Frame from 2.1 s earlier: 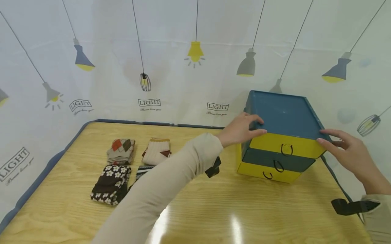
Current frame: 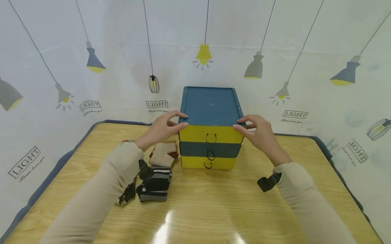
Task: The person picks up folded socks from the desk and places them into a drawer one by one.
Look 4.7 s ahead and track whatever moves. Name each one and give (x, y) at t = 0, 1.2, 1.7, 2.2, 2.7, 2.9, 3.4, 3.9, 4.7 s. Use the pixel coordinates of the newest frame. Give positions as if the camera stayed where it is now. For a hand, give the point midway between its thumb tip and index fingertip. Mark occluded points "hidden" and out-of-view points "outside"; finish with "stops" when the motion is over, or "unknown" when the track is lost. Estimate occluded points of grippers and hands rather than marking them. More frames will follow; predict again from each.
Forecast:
yellow drawer with loop handle: (211, 134) (211, 134) (211, 134) (211, 134) (209, 134) (209, 137) (210, 158) (212, 179) (211, 179)
left hand: (189, 121) (187, 119) (196, 130) (211, 143) (211, 144) (210, 147) (210, 168) (211, 188) (140, 173)

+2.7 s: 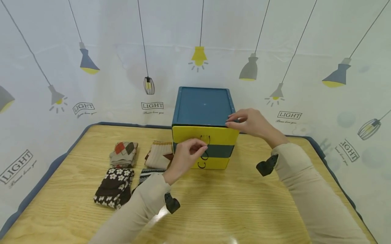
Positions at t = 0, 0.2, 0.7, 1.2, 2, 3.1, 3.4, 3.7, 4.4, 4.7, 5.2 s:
yellow drawer with loop handle: (205, 135) (205, 139) (206, 160) (208, 180) stops
brown floral folded socks: (114, 187) (114, 187) (114, 187) (114, 187) (114, 187) (116, 187) (115, 187) (115, 187) (115, 189) (116, 186) (126, 156)
left hand: (207, 146) (206, 149) (206, 169) (207, 190) (136, 176) (116, 174) (116, 175) (117, 176) (114, 173) (116, 170) (122, 142)

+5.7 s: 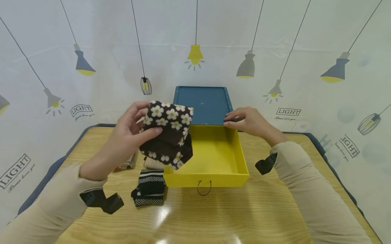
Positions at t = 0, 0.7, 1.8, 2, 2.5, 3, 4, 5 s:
brown floral folded socks: (167, 134) (204, 139) (218, 153) (219, 153) (215, 156) stops
beige argyle folded socks: (126, 165) (126, 165) (126, 165) (126, 165) (126, 165) (126, 165) (126, 165) (124, 153)
left hand: (162, 117) (202, 122) (216, 137) (217, 137) (212, 138) (190, 123) (128, 140) (120, 152)

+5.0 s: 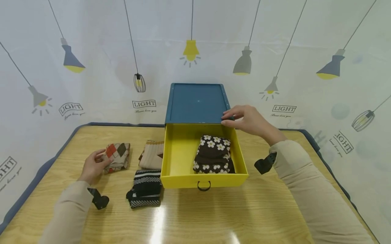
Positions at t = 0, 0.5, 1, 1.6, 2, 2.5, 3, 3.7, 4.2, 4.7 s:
beige argyle folded socks: (117, 157) (117, 157) (116, 159) (114, 160) (117, 152) (130, 146) (159, 141) (186, 148) (188, 149) (190, 150)
left hand: (114, 152) (113, 153) (115, 155) (112, 153) (116, 145) (127, 138) (151, 127) (178, 131) (182, 131) (187, 135)

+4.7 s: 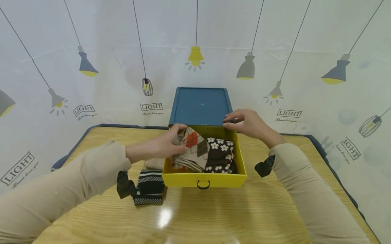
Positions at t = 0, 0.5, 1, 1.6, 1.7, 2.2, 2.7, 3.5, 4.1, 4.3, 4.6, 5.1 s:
yellow drawer with loop handle: (204, 180) (204, 180) (204, 180) (204, 180) (204, 180) (204, 180) (204, 180) (204, 180) (203, 161) (203, 149) (203, 138) (203, 134)
left hand: (189, 135) (189, 134) (185, 130) (185, 135) (185, 135) (184, 144) (194, 183) (205, 188) (204, 168) (204, 158) (205, 147) (204, 141)

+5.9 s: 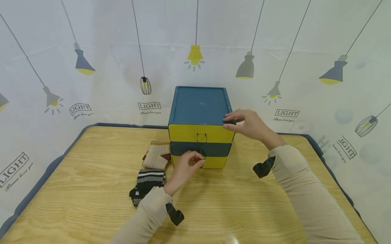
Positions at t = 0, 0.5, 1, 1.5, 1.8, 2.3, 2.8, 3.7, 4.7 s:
blue drawer with loop handle: (201, 149) (201, 167) (203, 196) stops
black and white striped folded socks: (147, 184) (147, 184) (147, 184) (147, 184) (147, 184) (149, 187) (148, 187) (148, 189) (150, 169)
left hand: (205, 159) (204, 180) (206, 209) (175, 192) (150, 168) (148, 171) (149, 171) (149, 176) (146, 157)

